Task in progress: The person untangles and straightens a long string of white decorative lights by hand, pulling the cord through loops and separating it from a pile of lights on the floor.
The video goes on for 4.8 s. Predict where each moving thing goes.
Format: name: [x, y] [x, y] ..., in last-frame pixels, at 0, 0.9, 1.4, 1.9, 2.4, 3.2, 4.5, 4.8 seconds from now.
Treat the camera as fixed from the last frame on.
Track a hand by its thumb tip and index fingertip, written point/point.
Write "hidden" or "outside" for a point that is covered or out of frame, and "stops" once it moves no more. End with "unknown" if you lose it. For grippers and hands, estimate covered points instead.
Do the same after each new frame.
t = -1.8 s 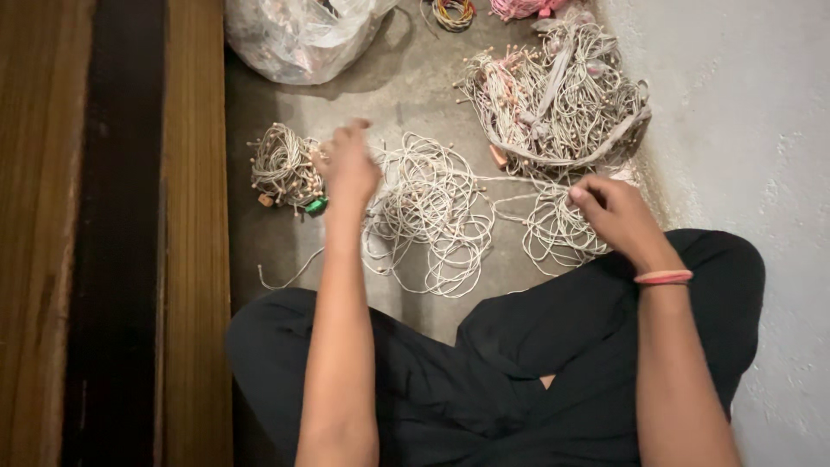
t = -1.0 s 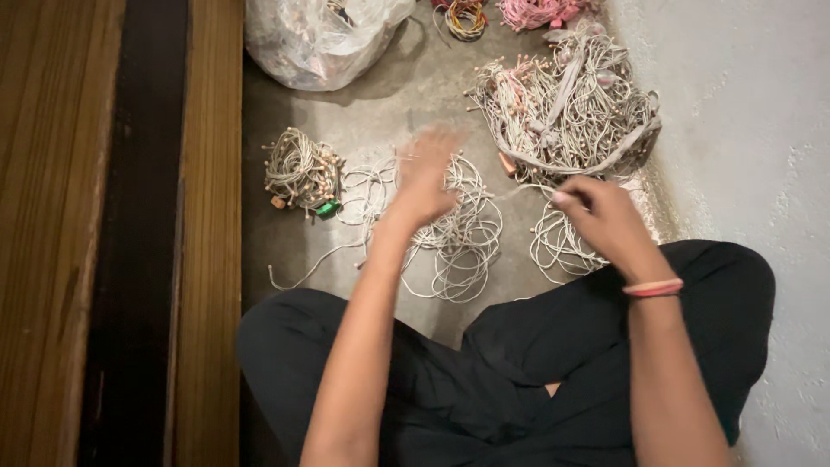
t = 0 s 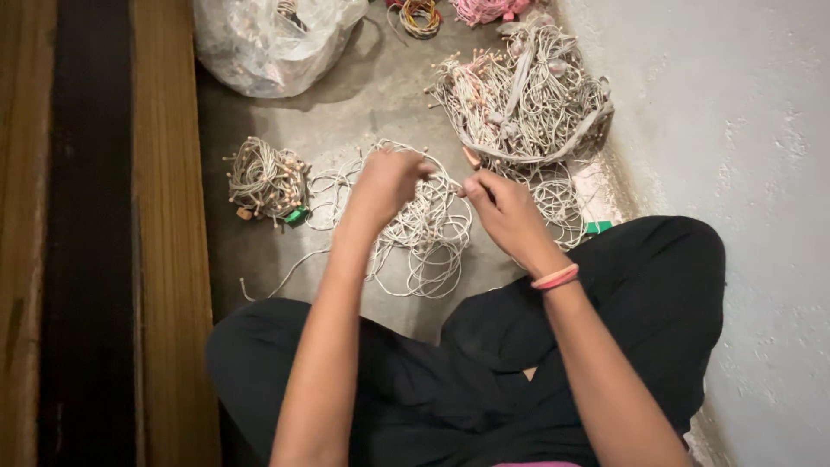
long white string of lights with green controller: [418, 218] [411, 214] [401, 222] [405, 211] [406, 214] [402, 218] [399, 216] [404, 209]
left hand: [422, 176]/[431, 174] [368, 131]/[376, 135] [463, 185]/[465, 182] [363, 138]/[349, 124] [393, 144]/[398, 150] [422, 161]/[425, 165] [422, 176]/[441, 174] [349, 157]/[357, 133]
right hand: [469, 185]/[468, 194] [492, 196]/[497, 192] [468, 174]/[473, 178] [502, 188]/[504, 195] [478, 198]/[480, 194] [482, 186]/[493, 186] [476, 183]/[480, 183] [510, 195]/[513, 200]

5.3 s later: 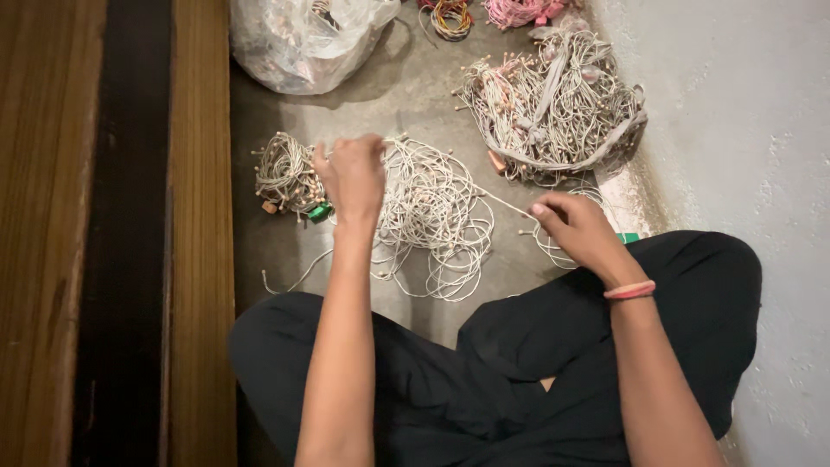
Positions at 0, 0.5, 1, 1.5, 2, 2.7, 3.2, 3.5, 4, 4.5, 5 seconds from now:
long white string of lights with green controller: [428, 213] [427, 219] [425, 212] [425, 216] [416, 214] [419, 219] [412, 213] [423, 213] [425, 220] [411, 216] [426, 219]
left hand: [378, 150]/[388, 147] [478, 183]/[483, 189] [367, 138]/[374, 136] [440, 160]/[442, 160] [489, 207]/[490, 201] [444, 179]/[455, 181] [477, 211]/[479, 186] [381, 159]/[392, 162] [427, 169]/[434, 177] [496, 207]/[497, 194] [426, 141]/[442, 162]
right hand: [531, 210]/[529, 214] [511, 174]/[509, 177] [521, 196]/[518, 204] [512, 193]/[510, 192] [501, 189]/[502, 192] [501, 194]/[501, 190] [504, 193]/[504, 191] [529, 207]/[534, 209] [507, 203]/[508, 202] [514, 190]/[516, 198] [505, 230]/[511, 226]

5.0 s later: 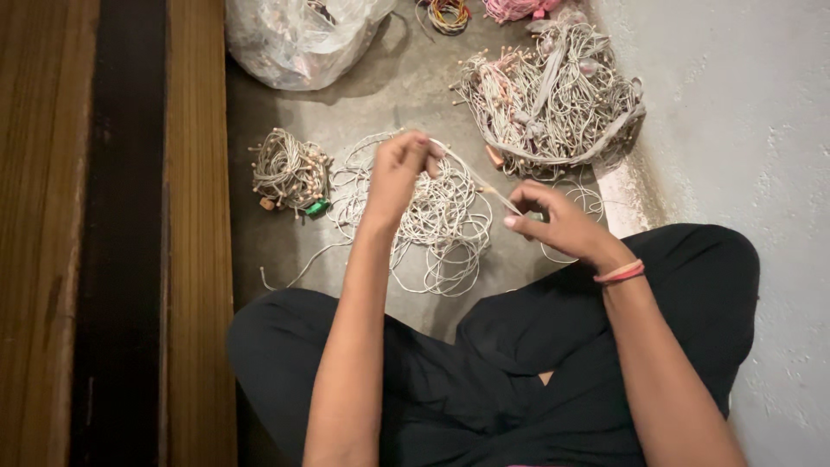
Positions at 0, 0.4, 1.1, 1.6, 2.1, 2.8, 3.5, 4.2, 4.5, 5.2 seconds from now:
left hand: [423, 134]/[439, 156] [333, 110]/[357, 122] [498, 199]/[501, 188] [400, 163]/[400, 151] [436, 159]/[448, 160] [346, 136]/[361, 143] [377, 171]/[355, 142] [460, 174]/[454, 182] [457, 177]/[449, 183] [501, 182]/[493, 176]
right hand: [503, 223]/[509, 220] [549, 203]/[541, 221] [522, 175]/[511, 191] [570, 203]/[568, 220] [536, 194]/[532, 213] [616, 168]/[608, 184] [571, 173]/[567, 182] [545, 190]/[543, 204] [570, 186]/[569, 195] [512, 193]/[495, 196]

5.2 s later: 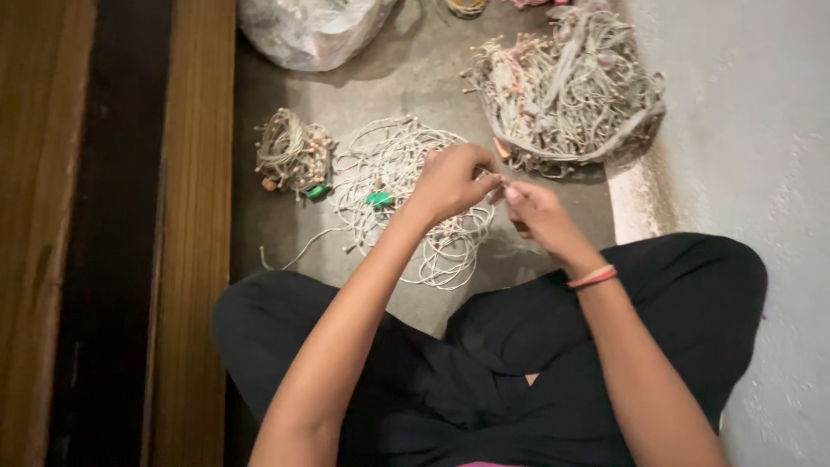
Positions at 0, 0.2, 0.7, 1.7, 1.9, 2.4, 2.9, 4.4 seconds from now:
long white string of lights with green controller: [412, 202] [419, 205] [415, 201] [441, 230] [424, 218] [404, 215] [428, 218] [410, 217]
left hand: [497, 177]/[490, 171] [413, 172]/[409, 165] [328, 220]/[325, 219] [392, 126]/[393, 130] [436, 140]/[434, 137] [455, 139]/[456, 128] [439, 151]/[418, 129] [501, 231]/[493, 233]
right hand: [509, 189]/[493, 192] [544, 179]/[534, 191] [553, 175]/[545, 183] [549, 198]/[533, 203] [489, 206]/[469, 211] [482, 202]/[468, 201] [492, 204]/[473, 218] [553, 148]/[528, 154]

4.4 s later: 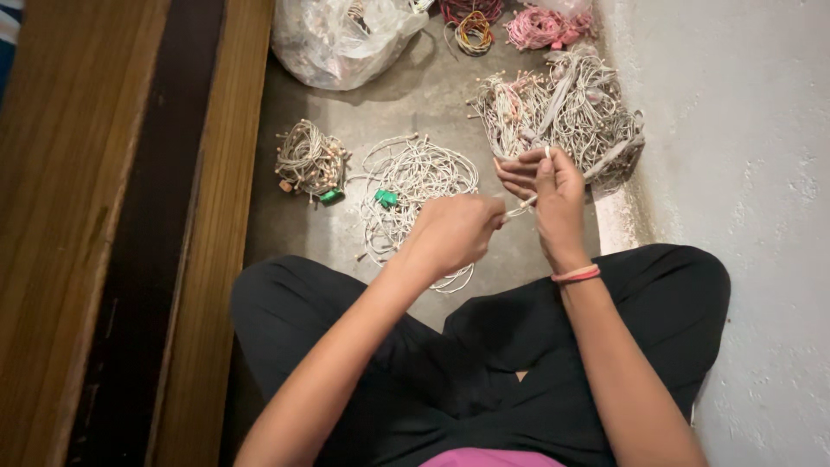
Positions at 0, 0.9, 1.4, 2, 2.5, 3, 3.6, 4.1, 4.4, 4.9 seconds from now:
long white string of lights with green controller: [420, 208] [419, 207] [427, 213] [433, 210] [431, 219] [436, 217] [427, 220] stops
left hand: [500, 220]/[493, 224] [504, 224]/[508, 220] [498, 185]/[491, 166] [451, 194]/[454, 193] [490, 184]/[482, 172] [455, 185]/[444, 186] [451, 198]/[430, 200] [347, 90]/[367, 111] [369, 134]/[375, 130] [533, 194]/[537, 187]
right hand: [545, 154]/[524, 160] [508, 193]/[500, 160] [522, 200]/[488, 217] [638, 144]/[639, 140] [500, 173]/[492, 194] [558, 152]/[562, 163] [631, 101]/[646, 96] [722, 60]/[739, 62] [715, 52]/[724, 62] [625, 91]/[606, 105]

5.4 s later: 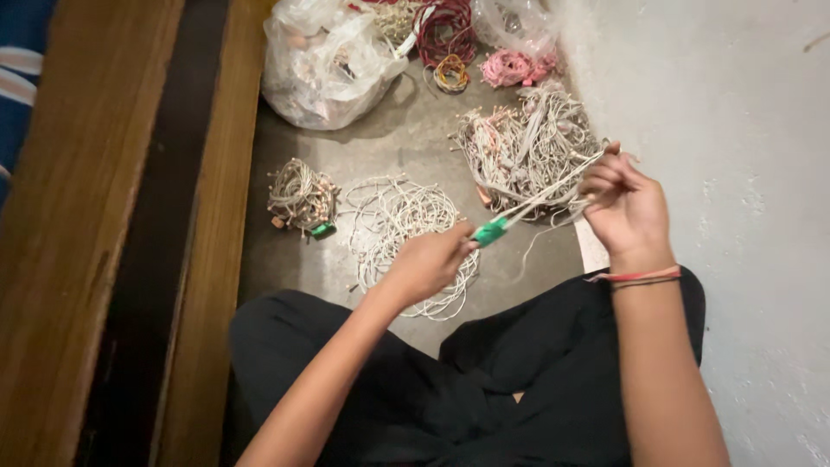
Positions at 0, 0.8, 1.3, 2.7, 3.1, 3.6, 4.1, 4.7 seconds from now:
long white string of lights with green controller: [412, 241] [421, 243] [428, 237] [436, 242] [438, 243] [441, 246] [431, 243] [434, 245]
left hand: [475, 243]/[471, 239] [497, 210]/[485, 209] [458, 240]/[456, 247] [479, 236]/[470, 252] [418, 151]/[429, 173] [452, 191]/[454, 202] [487, 220]/[490, 216] [440, 210]/[443, 213]
right hand: [621, 148]/[617, 143] [514, 217]/[493, 238] [660, 142]/[645, 142] [551, 172]/[548, 196] [535, 191]/[528, 218] [552, 187]/[525, 208] [544, 189]/[526, 206] [586, 186]/[575, 216]

